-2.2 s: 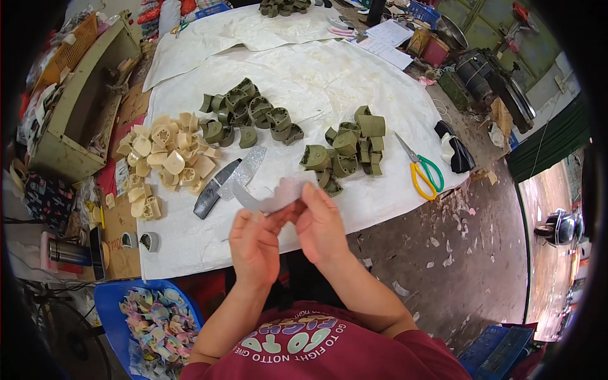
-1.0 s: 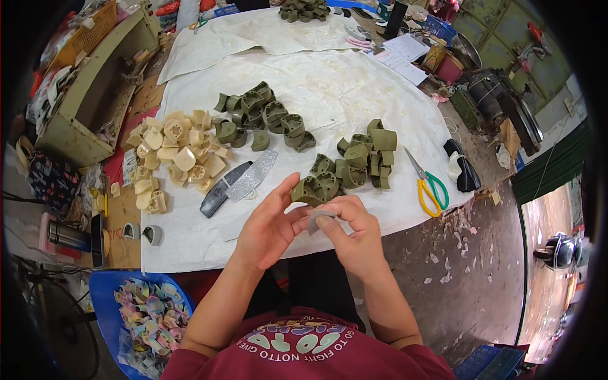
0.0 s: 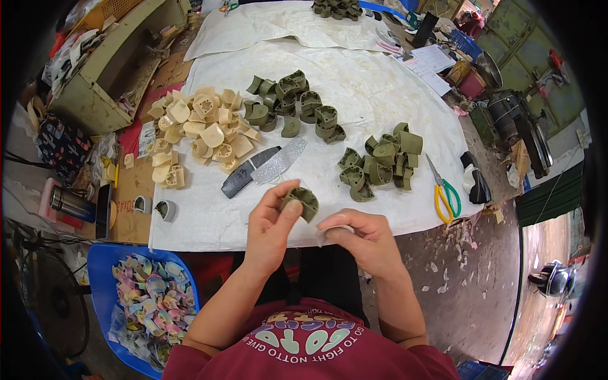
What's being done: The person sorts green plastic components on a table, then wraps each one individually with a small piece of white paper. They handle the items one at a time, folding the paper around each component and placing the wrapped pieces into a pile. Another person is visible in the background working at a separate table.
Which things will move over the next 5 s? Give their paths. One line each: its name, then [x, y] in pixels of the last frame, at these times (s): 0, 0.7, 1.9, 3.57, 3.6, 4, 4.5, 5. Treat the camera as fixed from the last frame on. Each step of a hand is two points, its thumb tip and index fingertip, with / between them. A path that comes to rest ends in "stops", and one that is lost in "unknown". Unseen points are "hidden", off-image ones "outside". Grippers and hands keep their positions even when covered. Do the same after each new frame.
green plastic heel block: [301, 203] [305, 207] [320, 224] [328, 235] [328, 236] [322, 225] [325, 235] [327, 228]
silver glitter strip with white backing: [333, 231] [326, 227] [340, 225] [345, 228] [345, 231] [346, 223] [341, 234] [337, 237]
left hand: [296, 201]/[297, 177] [268, 207]/[298, 180] [323, 241]/[277, 182] [331, 262]/[326, 221] [331, 263]/[327, 221] [329, 249]/[314, 210] [328, 256]/[321, 227] [327, 256]/[323, 212]
right hand: [332, 233]/[321, 225] [328, 228]/[335, 176] [346, 218]/[334, 209] [350, 223]/[342, 212] [350, 225]/[341, 213] [341, 228]/[342, 209] [344, 222]/[341, 209] [341, 229]/[343, 229]

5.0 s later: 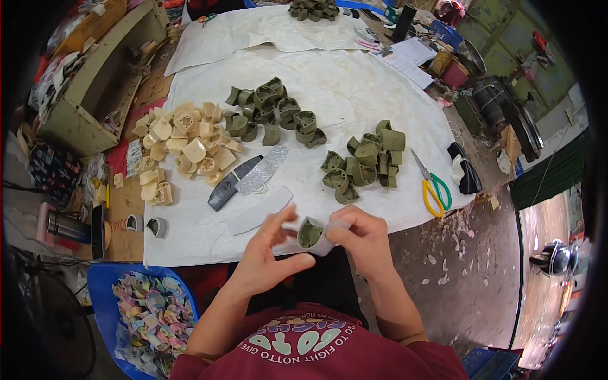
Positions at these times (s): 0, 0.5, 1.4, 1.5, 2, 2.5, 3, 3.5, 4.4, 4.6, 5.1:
green plastic heel block: [311, 235] [299, 236] [309, 243] [311, 243] [296, 212] [304, 218] [301, 221] [305, 231] [304, 221] [301, 221] [298, 220]
silver glitter strip with white backing: [323, 242] [312, 228] [306, 243] [308, 243] [296, 215] [297, 224] [296, 223] [302, 231] [291, 224] stops
left hand: [315, 262]/[307, 218] [305, 254]/[307, 214] [295, 244]/[306, 220] [297, 241]/[308, 218] [302, 226]/[304, 202] [311, 238]/[300, 193] [311, 243]/[302, 195] [314, 253]/[292, 196] [303, 246]/[281, 192] [299, 243]/[278, 192] [289, 237]/[282, 192]
right hand: [326, 233]/[328, 233] [310, 252]/[321, 242] [315, 243]/[307, 222] [311, 237]/[305, 219] [311, 223]/[307, 198] [321, 203]/[298, 196] [309, 214]/[295, 197] [317, 204]/[295, 205] [308, 216]/[292, 206] [304, 219]/[291, 198] [313, 220]/[299, 194]

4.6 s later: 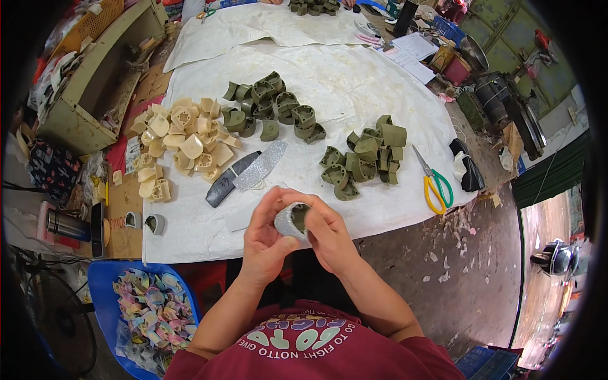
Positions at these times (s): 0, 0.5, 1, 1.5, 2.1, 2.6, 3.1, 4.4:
green plastic heel block: [296, 219] [292, 219] [300, 245] [304, 219] [279, 202] [294, 233] [273, 214] [163, 217]
silver glitter strip with white backing: [285, 222] [283, 222] [293, 246] [298, 220] [271, 204] [298, 235] [278, 216] [169, 219]
silver glitter strip with white backing: [241, 219] [241, 219] [241, 219] [241, 219] [241, 219] [241, 219] [241, 219] [264, 205]
left hand: [296, 241]/[274, 189] [286, 236]/[279, 189] [287, 248]/[286, 191] [313, 239]/[297, 199] [290, 213]/[277, 173] [279, 222]/[282, 178] [269, 199]/[279, 175] [271, 220]/[262, 212]
right hand: [301, 217]/[288, 195] [310, 217]/[296, 191] [304, 223]/[295, 216] [317, 204]/[309, 193] [297, 211]/[296, 183] [282, 242]/[277, 206] [297, 212]/[286, 191] [296, 208]/[294, 195]

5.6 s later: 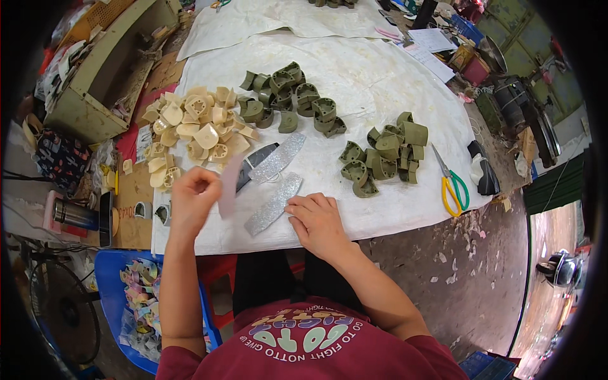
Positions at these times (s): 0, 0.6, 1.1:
silver glitter strip with white backing: [229, 185] [268, 182] [289, 183]
silver glitter strip: [274, 204] [302, 199] [314, 174]
left hand: [218, 184]/[217, 182] [256, 190]/[259, 178] [279, 200]/[282, 190]
right hand: [295, 220]/[290, 210] [305, 208]/[306, 203] [287, 192]/[286, 194]

